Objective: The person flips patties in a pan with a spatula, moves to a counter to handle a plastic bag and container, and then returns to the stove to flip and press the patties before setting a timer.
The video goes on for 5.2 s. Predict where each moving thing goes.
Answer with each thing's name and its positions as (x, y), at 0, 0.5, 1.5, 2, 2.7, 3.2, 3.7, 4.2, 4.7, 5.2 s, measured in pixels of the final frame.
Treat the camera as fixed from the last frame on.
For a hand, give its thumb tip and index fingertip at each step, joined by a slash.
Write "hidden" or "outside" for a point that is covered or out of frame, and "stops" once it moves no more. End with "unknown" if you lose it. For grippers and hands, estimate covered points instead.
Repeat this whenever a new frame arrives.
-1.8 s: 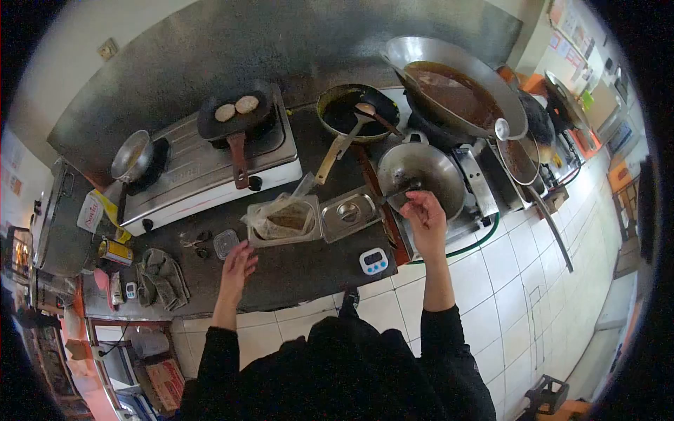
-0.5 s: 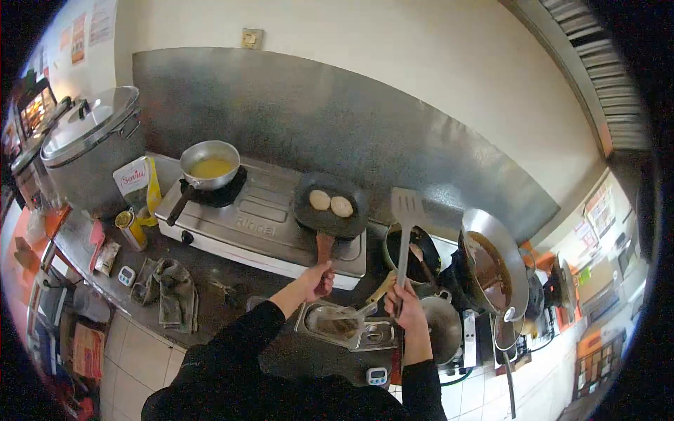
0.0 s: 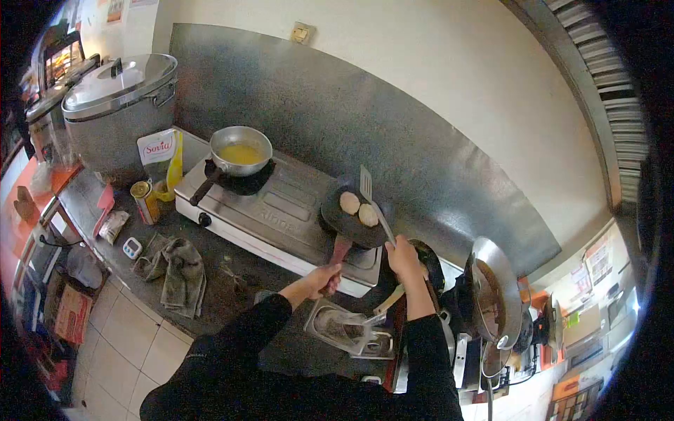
grey slotted spatula: (379, 214) (387, 218) (379, 224) (373, 225) (355, 207) (353, 212) (357, 211) (361, 215) (394, 227) (424, 295)
steel food container with plastic bag inside: (339, 326) (339, 326) (339, 326) (339, 326) (339, 326) (339, 326) (340, 327) (261, 312) (251, 303) (251, 303)
left hand: (340, 266)/(336, 276) (336, 271)/(332, 281) (342, 263)/(339, 277) (346, 262)/(344, 273) (347, 260)/(345, 273) (340, 260)/(342, 274) (317, 310)/(312, 304) (230, 325)/(227, 324) (319, 324)/(319, 306) (360, 359)/(376, 327)
right hand: (388, 243)/(398, 240) (400, 249)/(410, 248) (392, 240)/(396, 240) (391, 244)/(393, 241) (374, 215)/(376, 212) (372, 227)/(374, 222) (375, 229)/(375, 222) (374, 228)/(374, 224) (388, 244)/(386, 247) (420, 298)/(414, 298)

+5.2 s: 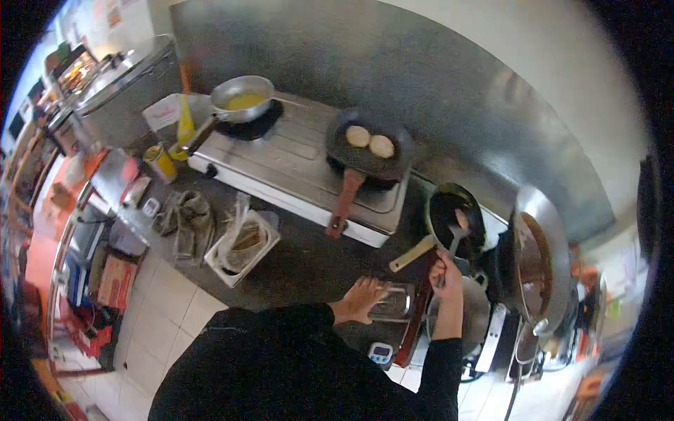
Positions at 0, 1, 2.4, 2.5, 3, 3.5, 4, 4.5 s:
grey slotted spatula: (452, 250) (432, 260) hidden hidden hidden hidden hidden hidden
rectangular steel lid: (390, 302) (233, 244) hidden hidden hidden hidden hidden (241, 244)
small clear plastic cup: hidden hidden (23, 209) (23, 209) (37, 209) hidden hidden (51, 171)
left hand: (368, 322)/(390, 284) (238, 278)/(210, 229) (47, 278)/(43, 278) (41, 264)/(37, 263) (46, 210)/(44, 205) unknown
right hand: (446, 253)/(440, 253) (432, 251)/(448, 243) (28, 219)/(26, 215) (32, 216)/(31, 212) (34, 217)/(32, 213) (36, 226)/(36, 223) (23, 204)/(23, 197) unknown

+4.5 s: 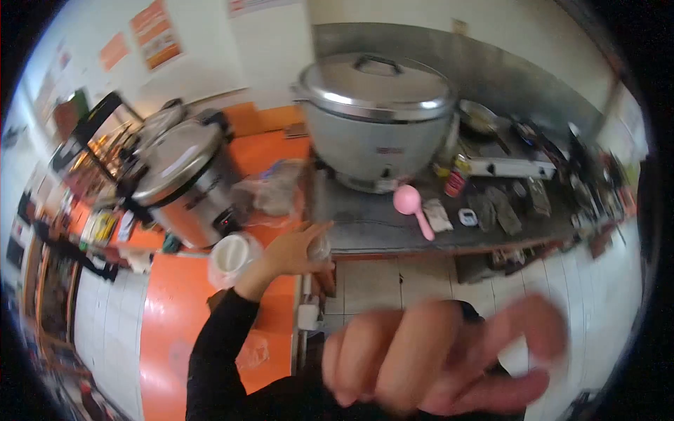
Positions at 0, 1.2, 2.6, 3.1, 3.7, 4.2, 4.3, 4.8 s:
grey slotted spatula: hidden (576, 166) (564, 163) (581, 159) (537, 129) (536, 132) stops
small clear plastic cup: (319, 248) (356, 224) stops
left hand: (328, 267)/(325, 222) (530, 250)/(521, 253) (558, 158)/(559, 163) stops
right hand: (550, 361)/(539, 228) (566, 272)/(568, 270) (566, 161)/(563, 162) (583, 168)/(580, 166) (547, 130)/(546, 130) (546, 133)/(544, 133) (546, 134)/(544, 134) (551, 133)/(550, 133)

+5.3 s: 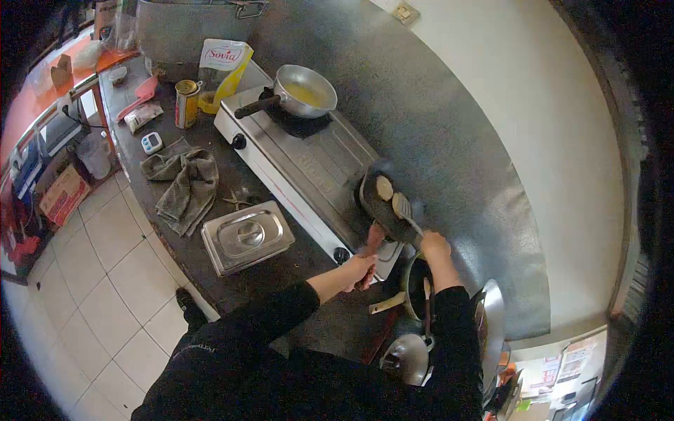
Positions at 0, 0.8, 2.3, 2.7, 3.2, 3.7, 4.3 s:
grey slotted spatula: (415, 225) (418, 218) (415, 237) (425, 217) (427, 209) (426, 200) (427, 226)
round patty: (399, 205) (396, 205) (392, 205) (396, 194) (396, 187) (395, 195) (392, 195)
right hand: (428, 237)/(428, 240) (429, 230)/(431, 230) (435, 248)/(438, 241) (445, 228)/(446, 226) (449, 222)/(449, 224) (439, 212)/(444, 211) (446, 231)/(448, 229)

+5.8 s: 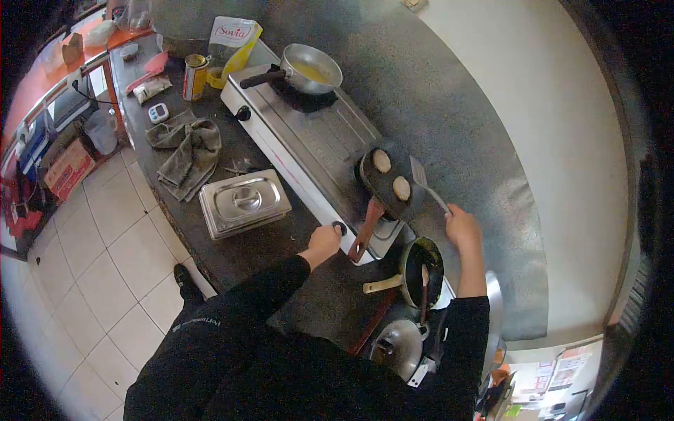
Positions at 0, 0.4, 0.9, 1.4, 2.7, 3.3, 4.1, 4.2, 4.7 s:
grey slotted spatula: (435, 195) (433, 198) (420, 199) (414, 190) (412, 175) (421, 172) (425, 189) (419, 198) (409, 198)
round patty: (381, 161) (381, 161) (381, 161) (381, 161) (388, 159) (395, 161) (405, 178) stops
left hand: (341, 227)/(333, 235) (336, 225)/(336, 244) (355, 222)/(365, 248) (370, 237)/(372, 243) stops
right hand: (449, 214)/(451, 209) (446, 217)/(448, 209) (432, 213)/(435, 213) (427, 206)/(432, 209) (423, 191)/(423, 191) (430, 187)/(431, 185) (433, 207)/(433, 206) (427, 217)/(427, 216) (416, 221)/(416, 216)

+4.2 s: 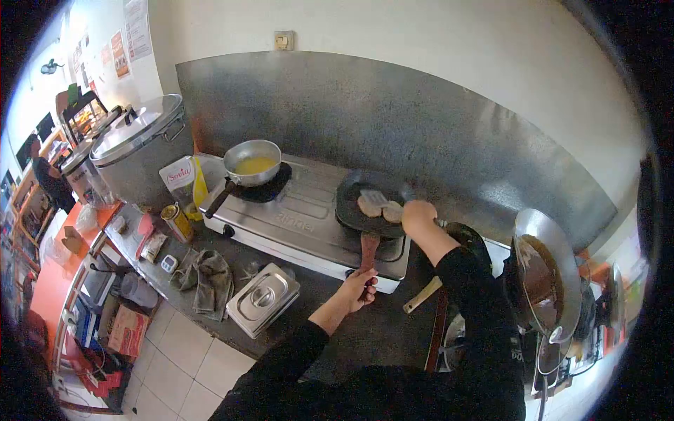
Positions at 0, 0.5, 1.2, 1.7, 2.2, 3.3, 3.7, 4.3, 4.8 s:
grey slotted spatula: (396, 208) (390, 213) (390, 213) (389, 213) (389, 214) (409, 209) (406, 221) (405, 220) (410, 223)
right hand: (413, 220)/(414, 218) (409, 228)/(408, 223) (408, 229)/(408, 226) (407, 229)/(408, 226) (405, 227)/(406, 224) (423, 229)/(421, 220) (413, 237)/(415, 232) (411, 239)/(414, 234) (419, 237)/(424, 224)

